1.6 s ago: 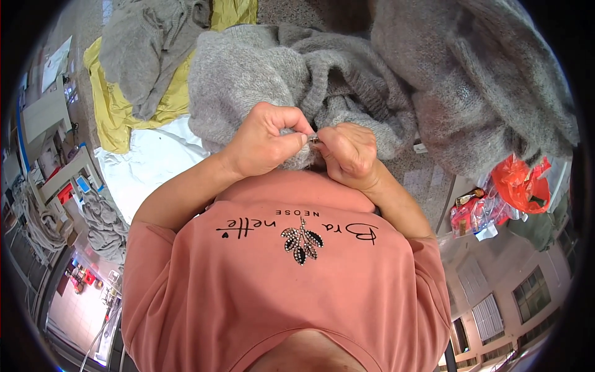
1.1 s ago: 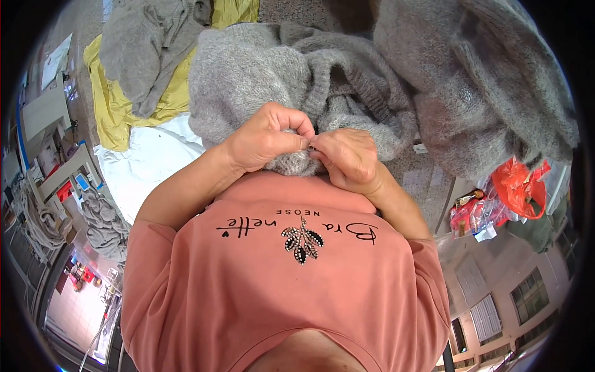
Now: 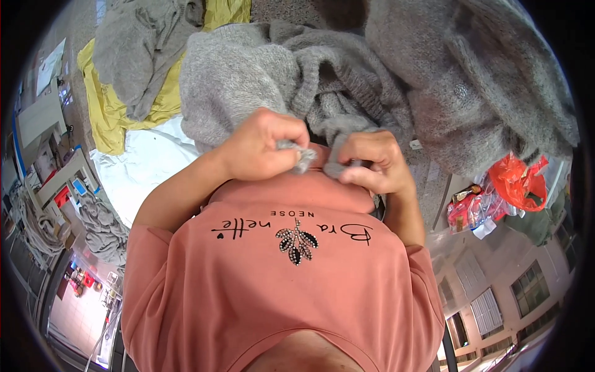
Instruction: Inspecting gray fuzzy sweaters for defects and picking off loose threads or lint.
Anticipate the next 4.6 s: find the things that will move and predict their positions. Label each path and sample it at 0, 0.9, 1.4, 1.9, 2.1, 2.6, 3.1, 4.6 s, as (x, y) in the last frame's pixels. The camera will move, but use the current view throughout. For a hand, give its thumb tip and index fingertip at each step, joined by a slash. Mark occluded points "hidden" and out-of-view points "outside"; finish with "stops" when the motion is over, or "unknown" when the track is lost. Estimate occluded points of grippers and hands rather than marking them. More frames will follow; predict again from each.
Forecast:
gray fuzzy knit cardigan: (290, 86) (307, 82) (301, 79) (303, 83) (303, 81) (301, 81) (296, 86) (282, 73)
left hand: (295, 155)/(298, 155) (249, 114)/(250, 112) (254, 152)/(254, 133) (252, 135)/(251, 124) (241, 155)/(246, 141) (252, 148)/(255, 143) (253, 149)/(258, 141) (310, 120)/(317, 115)
right hand: (342, 169)/(346, 166) (388, 147)/(389, 143) (384, 144)/(385, 138) (375, 157)/(378, 138) (398, 144)/(414, 128) (400, 148)/(400, 137) (393, 171)/(397, 147) (332, 130)/(326, 125)

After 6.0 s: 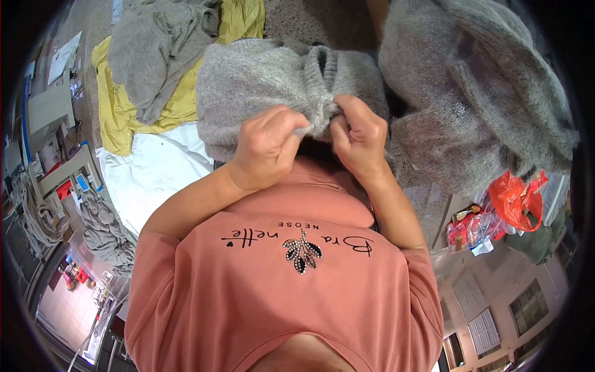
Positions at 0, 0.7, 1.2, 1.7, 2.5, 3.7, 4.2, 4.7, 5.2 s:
left hand: (294, 130)/(301, 122) (279, 110)/(288, 100) (293, 108)/(303, 106) (312, 138)/(313, 139) (309, 143)/(311, 138) (270, 127)/(274, 121) (280, 131)/(281, 126) (280, 121)/(283, 118) (296, 117)/(301, 114)
right hand: (345, 111)/(341, 96) (367, 135)/(366, 123) (376, 144)/(374, 133) (331, 147)/(325, 142) (328, 152)/(320, 142) (346, 121)/(342, 117) (352, 140)/(354, 127) (360, 149)/(357, 138) (364, 162)/(357, 152)

